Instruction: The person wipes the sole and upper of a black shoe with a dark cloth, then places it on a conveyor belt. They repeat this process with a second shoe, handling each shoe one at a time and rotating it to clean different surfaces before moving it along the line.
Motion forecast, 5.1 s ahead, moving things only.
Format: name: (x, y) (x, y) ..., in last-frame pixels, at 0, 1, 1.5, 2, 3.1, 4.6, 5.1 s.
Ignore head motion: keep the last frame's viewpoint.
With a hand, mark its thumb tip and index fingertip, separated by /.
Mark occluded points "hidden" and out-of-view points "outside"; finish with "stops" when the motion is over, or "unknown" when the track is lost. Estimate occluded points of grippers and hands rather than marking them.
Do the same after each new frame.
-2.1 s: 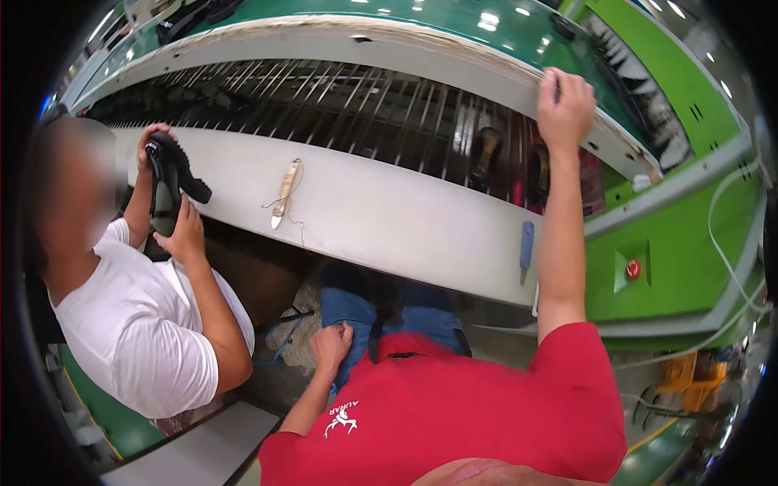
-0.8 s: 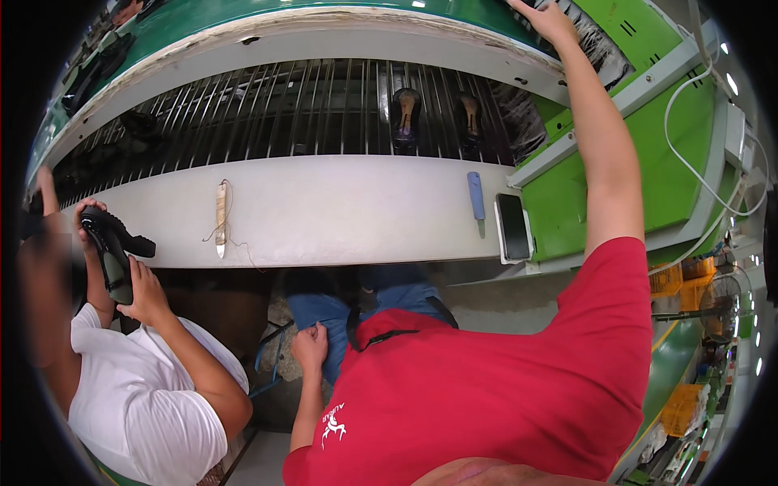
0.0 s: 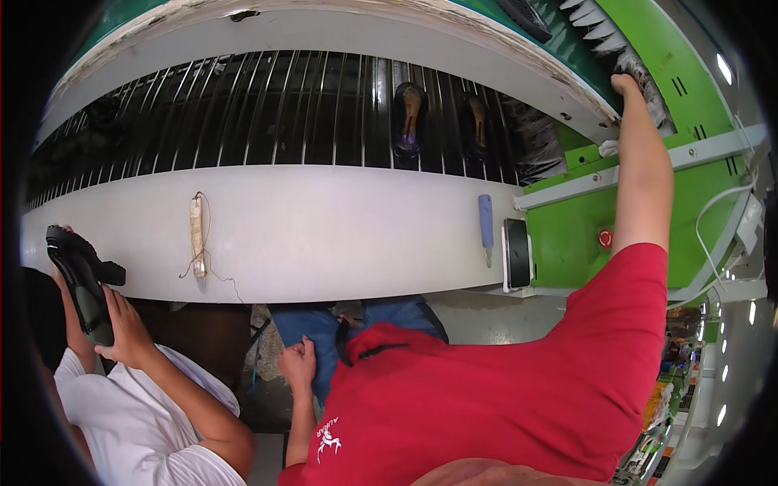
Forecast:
black rubber sole: hidden hidden hidden (531, 191) (415, 233) (415, 274) (420, 280)
left hand: (305, 338)/(305, 357) (315, 323)/(316, 336) (317, 330)/(318, 340) (361, 330)/(352, 340) (414, 254)/(391, 238) (425, 276)/(391, 267) (432, 287)/(405, 270)
right hand: (611, 76)/(617, 78) (586, 43)/(592, 48) unknown

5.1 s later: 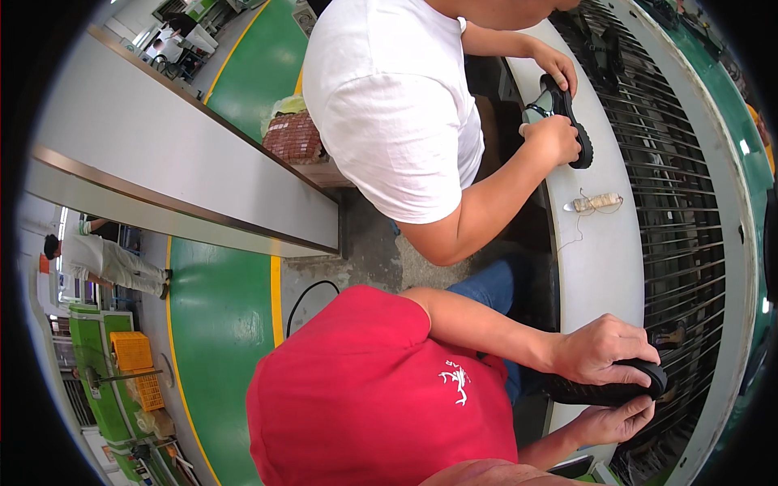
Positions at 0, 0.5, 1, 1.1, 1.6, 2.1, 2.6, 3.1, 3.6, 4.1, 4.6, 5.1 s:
black rubber sole: (610, 383) (612, 384) (601, 393) (604, 391) (594, 396) (595, 389) (601, 338) (594, 337) (595, 338) (586, 319) (634, 331) (633, 353)
glossy black shoe upper on green last: hidden hidden hidden hidden hidden hidden hidden (668, 382) (667, 381) (645, 403) (636, 418) (620, 402)
left hand: (639, 385)/(654, 362) (638, 389)/(650, 363) (635, 399)/(650, 373) (637, 396)/(652, 370) (637, 399)/(655, 378) (647, 383)/(655, 370) (634, 300)/(629, 289) (629, 295)/(624, 284) (631, 297)/(625, 289) (625, 280)/(620, 272) (679, 301)/(680, 287) (676, 331)/(680, 318)
right hand: (649, 402)/(648, 390) (645, 405)/(651, 394) (644, 416)/(645, 404) (645, 414)/(646, 404) (640, 416)/(639, 402) (643, 406)/(643, 394) (593, 363)/(610, 358) (651, 376)/(668, 393) (660, 374)/(674, 389) (649, 417)/(648, 396) (614, 423)/(629, 407) (582, 406)/(612, 414)

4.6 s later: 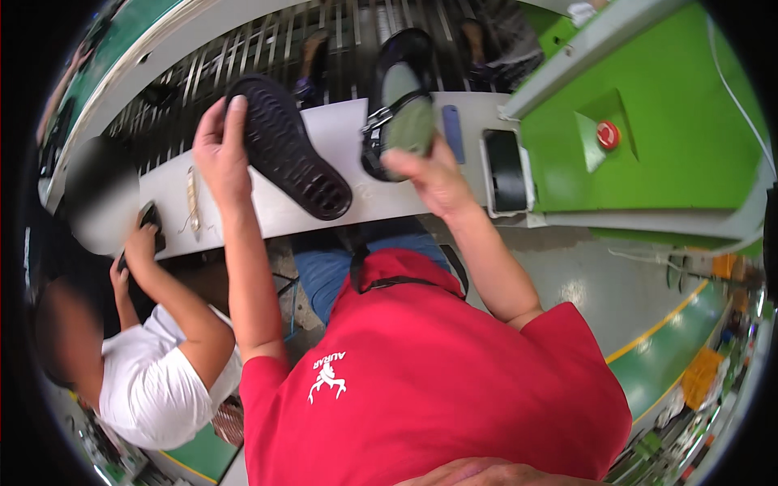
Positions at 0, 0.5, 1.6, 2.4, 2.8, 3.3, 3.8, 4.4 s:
black rubber sole: (287, 146) (305, 146) (260, 134) (266, 152) (263, 134) (266, 135) (266, 136) (263, 140)
glossy black shoe upper on green last: (400, 107) (388, 130) (333, 183) (321, 179) (318, 185) (318, 188) stops
left hand: (238, 103)/(235, 96) (266, 97)/(263, 87) (307, 158)/(256, 110) (198, 135)/(263, 86) (297, 141)/(258, 98) (296, 145)/(259, 105) (297, 148)/(260, 108) (289, 154)/(256, 119)
right hand: (394, 150)/(395, 114) (389, 188)/(414, 131) (363, 257)/(366, 182) (361, 243)/(364, 169) (362, 250)/(363, 174) stops

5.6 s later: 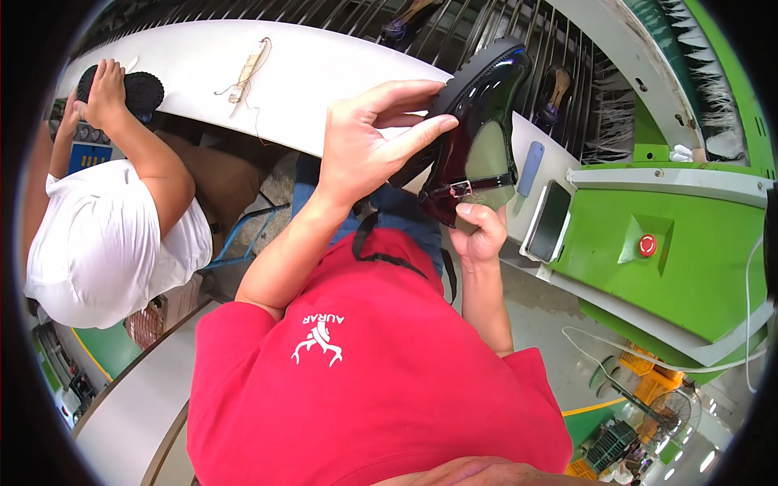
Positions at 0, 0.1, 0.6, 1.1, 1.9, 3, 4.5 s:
black rubber sole: (447, 97) (443, 99) (443, 97) (420, 82) (362, 147) (380, 132) (390, 187)
glossy black shoe upper on green last: (481, 143) (477, 143) (475, 143) (402, 145) (354, 224) (368, 183) (428, 166)
left hand: (442, 122)/(437, 87) (438, 122)/(434, 89) (432, 120)/(428, 91) (377, 101)/(355, 59) (293, 147)/(323, 136) (348, 160)/(334, 69) (357, 91)/(368, 82)
right hand: (466, 212)/(470, 161) (466, 210)/(469, 160) (465, 209)/(469, 159) (403, 217)/(447, 146) (373, 176)/(372, 151) (393, 258)/(416, 209) (475, 191)/(472, 169)

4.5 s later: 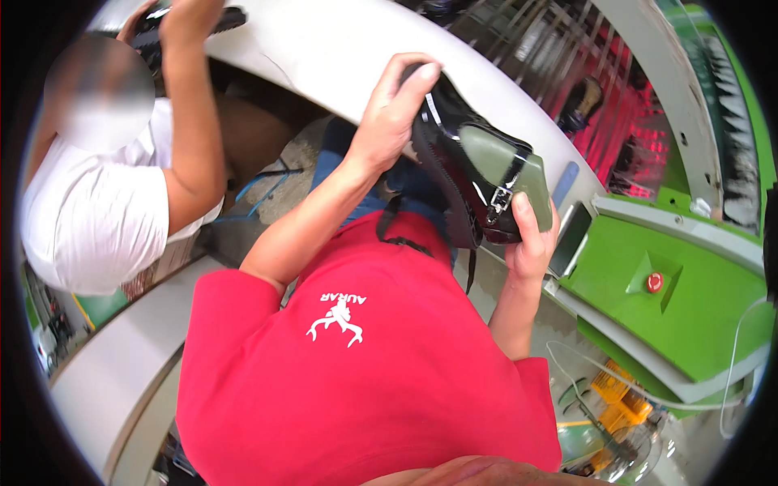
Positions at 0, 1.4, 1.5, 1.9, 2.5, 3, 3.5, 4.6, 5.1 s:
black rubber sole: (438, 176) (547, 124) (552, 125) (554, 126) (565, 151) (473, 173) (452, 181) (499, 186) (487, 112)
glossy black shoe upper on green last: (480, 164) (502, 100) (500, 100) (508, 106) (524, 140) (467, 143) (452, 147) (487, 159) (531, 109)
left hand: (426, 71)/(437, 65) (507, 128)/(517, 68) (507, 124)/(512, 67) (512, 131)/(517, 71) (514, 183)/(534, 105) (395, 160)/(451, 141) (434, 193)/(450, 111) (470, 191)/(508, 148) (508, 138)/(507, 32)
right hand: (520, 198)/(517, 176) (593, 116)/(542, 73) (595, 118)/(548, 75) (593, 124)/(552, 76) (589, 157)/(552, 106) (478, 182)/(521, 107) (469, 187)/(496, 140) (482, 189)/(534, 154) (488, 200)/(561, 145)

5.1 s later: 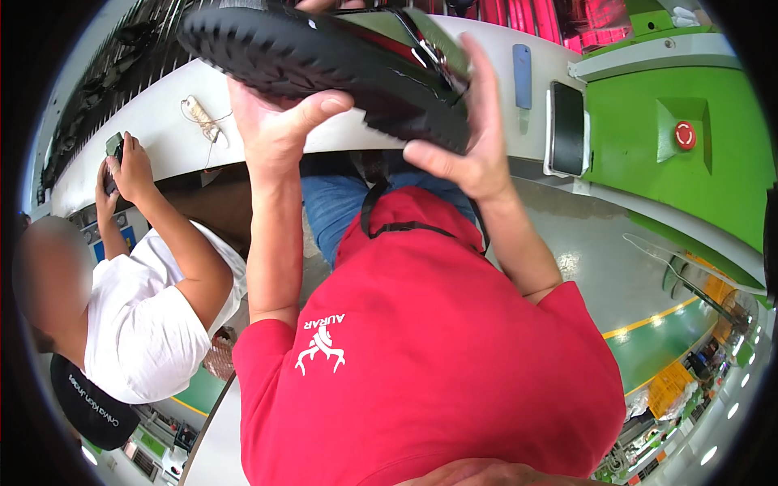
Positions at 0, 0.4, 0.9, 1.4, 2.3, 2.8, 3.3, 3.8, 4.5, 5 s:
black rubber sole: (328, 83) (389, 105) (387, 86) (377, 97) (356, 114) (387, 105) (403, 108) stops
glossy black shoe upper on green last: (371, 39) (394, 73) (398, 71) (383, 72) (360, 79) (398, 68) (403, 74) (398, 82) (392, 78) (408, 70)
blue-handled knife: (523, 83) (523, 83) (523, 83) (523, 83) (523, 83) (515, 58) (457, 52) (470, 29) (423, 47) (529, 24)
left hand: (344, 97)/(286, 2) (364, 106)/(339, 50) (374, 91)/(343, 42) (371, 103)/(337, 51) (316, 126)/(300, 38) (396, 126)/(399, 22) (405, 132)/(390, 14) (407, 128)/(390, 19) (412, 124)/(390, 32) (408, 127)/(399, 19)
right hand: (403, 158)/(465, 38) (424, 121)/(464, 35) (406, 108)/(451, 23) (401, 113)/(440, 27) (392, 132)/(429, 37) (493, 57)/(520, 28) outside outside outside/(422, 9) outside

